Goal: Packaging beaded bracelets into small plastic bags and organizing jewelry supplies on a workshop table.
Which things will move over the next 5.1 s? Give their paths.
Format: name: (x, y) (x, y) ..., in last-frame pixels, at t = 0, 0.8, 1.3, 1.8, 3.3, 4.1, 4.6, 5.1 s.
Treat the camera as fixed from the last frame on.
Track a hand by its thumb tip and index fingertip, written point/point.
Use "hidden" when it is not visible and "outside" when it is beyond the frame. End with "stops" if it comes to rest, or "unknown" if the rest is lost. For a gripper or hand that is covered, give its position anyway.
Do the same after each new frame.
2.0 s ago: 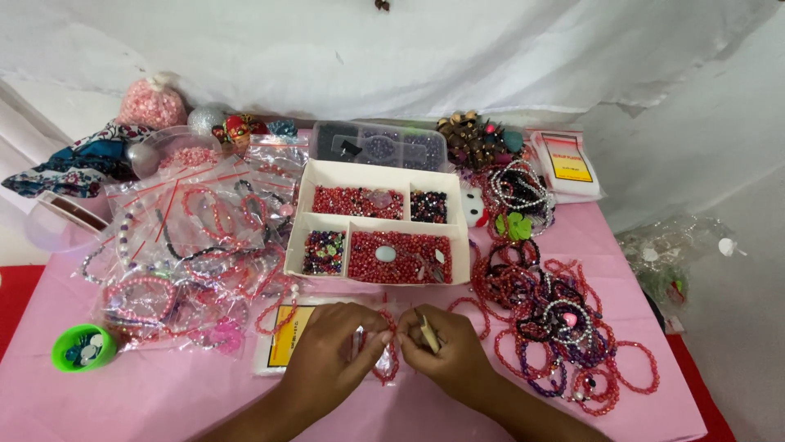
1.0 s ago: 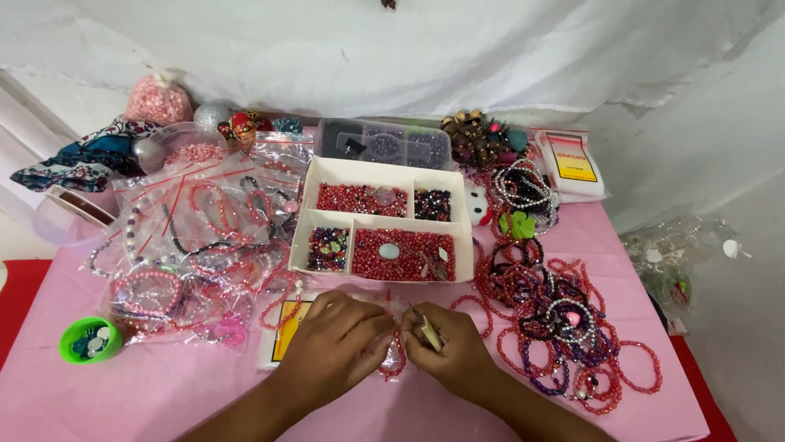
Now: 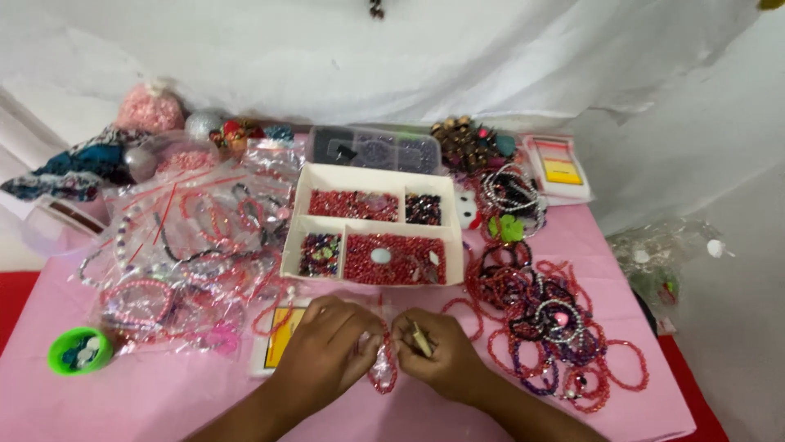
red beaded bracelet: (383, 361) (374, 317) (386, 326) (355, 412) (416, 289) (420, 290) (399, 316) (379, 320)
cream thread snips: (420, 339) (449, 322) hidden hidden (486, 345) stops
small clear zip bag: hidden (364, 358) (364, 358) (365, 343) (376, 334) (374, 328) (375, 329) (372, 323)
left hand: (378, 337)/(379, 331) (363, 319)/(368, 316) (369, 324)/(373, 319) (361, 317)/(368, 315) (374, 330)/(384, 324) (371, 328)/(373, 328) (374, 333)/(380, 333) (369, 315)/(380, 292)
right hand: (398, 350)/(399, 349) (449, 325)/(456, 333) (411, 334)/(398, 295) (393, 357)/(380, 341) (453, 272)/(442, 266) (455, 270)/(441, 263) (423, 287)/(410, 282) (408, 297)/(390, 289)

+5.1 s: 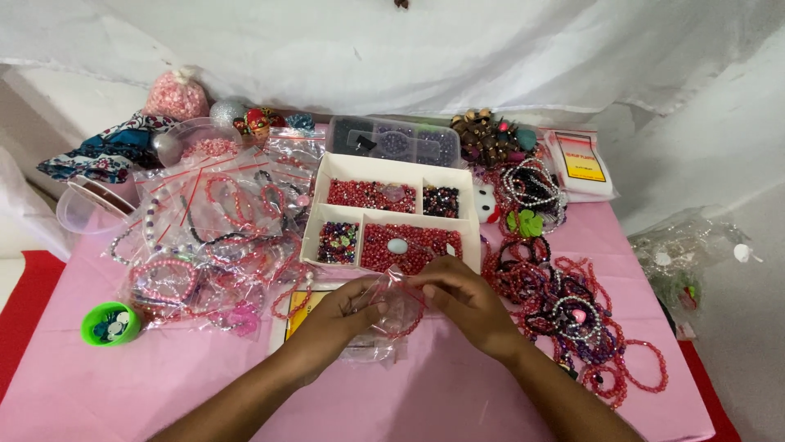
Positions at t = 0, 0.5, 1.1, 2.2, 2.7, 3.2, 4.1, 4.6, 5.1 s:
red beaded bracelet: (397, 311) (395, 323) (397, 345) (399, 374) (391, 340) (380, 330) hidden hidden (212, 195)
small clear zip bag: (390, 313) (393, 321) (397, 334) (399, 367) (393, 328) (382, 320) (195, 178) (211, 187) (213, 199)
left hand: (388, 305)/(398, 283) (388, 307)/(397, 286) (383, 303)/(387, 303) (398, 329)/(385, 333) (374, 291)/(367, 291) (367, 278)/(367, 274) (240, 197)/(221, 167) (166, 183)/(173, 178) (265, 237)/(233, 193)
right hand: (427, 288)/(408, 280) (421, 300)/(408, 287) (425, 296)/(424, 301) (403, 323)/(404, 327) (426, 298)/(424, 299) (430, 289)/(429, 290) (434, 281)/(425, 283) (435, 283)/(429, 290) (433, 283)/(425, 292)

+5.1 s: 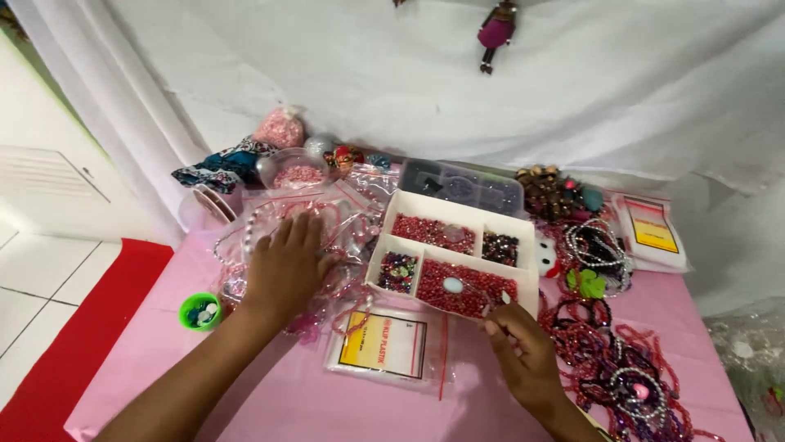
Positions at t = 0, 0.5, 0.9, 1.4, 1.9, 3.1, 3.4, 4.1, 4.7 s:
small clear zip bag: hidden hidden hidden (438, 360) (481, 291) (434, 330) (419, 320) (436, 354) (425, 359)
left hand: (337, 257)/(316, 215) (438, 376)/(455, 333) (438, 389)/(451, 320) (429, 387)/(446, 323) (435, 374)/(444, 317) (426, 339)/(418, 343) (421, 329)/(412, 337) (434, 355)/(437, 314) (411, 354)/(405, 353)
right hand: (490, 324)/(480, 332) (471, 335)/(465, 337) (462, 354)/(443, 333) (452, 361)/(444, 361) (518, 318)/(516, 330) (467, 339)/(479, 350) (460, 359)/(442, 347) (445, 382)/(435, 338) (573, 324)/(557, 305)

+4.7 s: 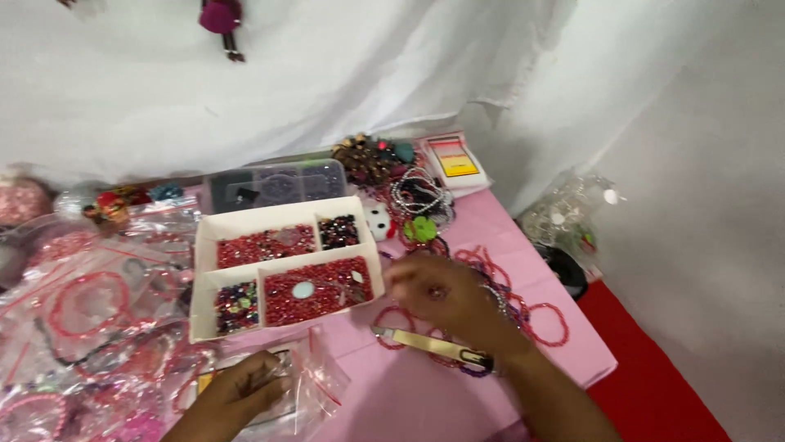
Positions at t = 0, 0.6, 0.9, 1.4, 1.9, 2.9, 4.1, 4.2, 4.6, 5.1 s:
small clear zip bag: (307, 381) (309, 379) (307, 378) (306, 381) (301, 381) (290, 387) (286, 406) stops
red beaded bracelet: hidden hidden hidden hidden hidden (398, 300) (324, 355) (319, 357) (309, 387) (313, 402)
bunch of purple, black and silver bracelets: (497, 301) (482, 292) (498, 283) (485, 287) (474, 295) stops
left hand: (289, 384)/(283, 387) (291, 380)/(287, 387) (292, 384)/(287, 386) (291, 385)/(286, 388) (289, 384)/(284, 386) (288, 371)/(286, 338) (295, 391)/(301, 369) (296, 389)/(295, 374) (298, 383)/(293, 366) (300, 382)/(307, 368)
right hand: (394, 295)/(380, 281) (464, 288)/(453, 258) (493, 260)/(480, 247) (487, 261)/(474, 247) (450, 267)/(439, 254) (430, 253)/(422, 268) (360, 294)/(348, 308) (352, 304)/(342, 312) (331, 352)/(323, 352) (319, 369)/(317, 360)

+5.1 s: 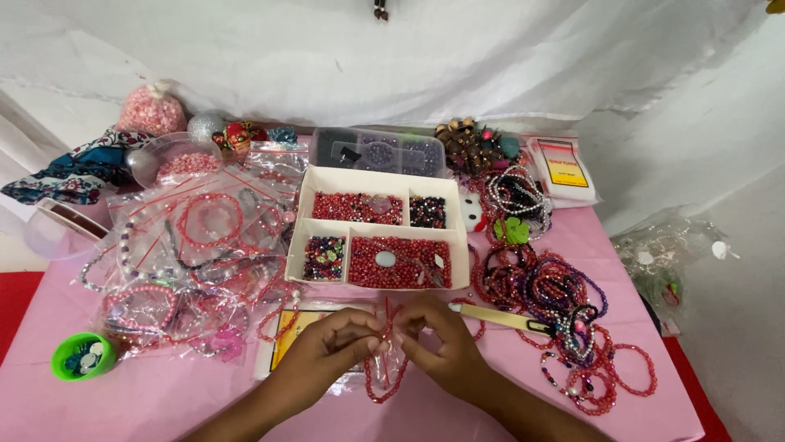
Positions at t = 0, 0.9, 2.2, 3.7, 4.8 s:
left hand: (375, 342)/(382, 331) (383, 348)/(385, 340) (380, 345)/(378, 345) (384, 350)/(384, 341) (384, 350)/(380, 349)
right hand: (397, 336)/(398, 327) (393, 338)/(389, 338) (387, 349)/(387, 336) (395, 342)/(396, 349) (396, 346)/(394, 352)

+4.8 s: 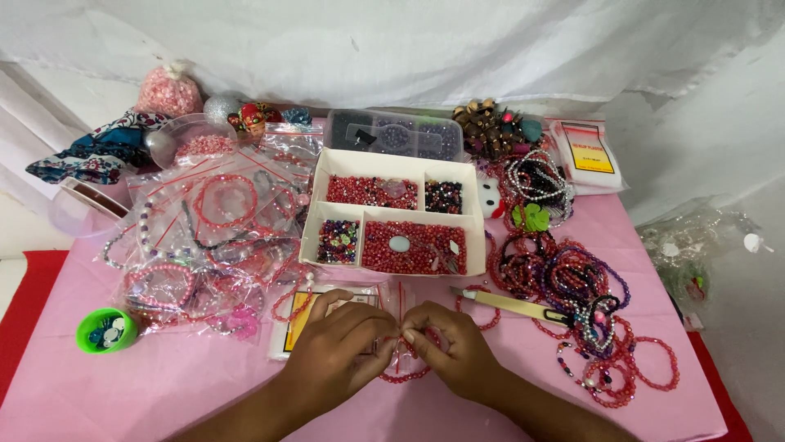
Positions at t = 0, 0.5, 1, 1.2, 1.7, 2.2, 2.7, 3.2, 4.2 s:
small clear zip bag: (392, 351) (392, 351) (392, 351) (392, 351) (392, 351) (370, 331) (369, 315) (375, 337) (368, 346)
red beaded bracelet: (405, 355) (404, 356) (404, 356) (404, 356) (416, 344) (431, 318) (479, 264) (421, 286) (376, 322)
left hand: (394, 335)/(390, 334) (393, 337)/(386, 339) (387, 330)/(386, 331) (388, 332)/(385, 333) (391, 330)/(389, 311) (379, 349)/(378, 300) (374, 315)/(370, 308) (381, 329)/(375, 321) (386, 335)/(370, 329)
right hand: (406, 332)/(405, 338) (406, 330)/(404, 337) (403, 335)/(400, 328) (407, 332)/(400, 330) (427, 313)/(416, 312) (448, 293)/(447, 276) (530, 257)/(508, 249) (507, 258)/(481, 230) (433, 290)/(407, 269)

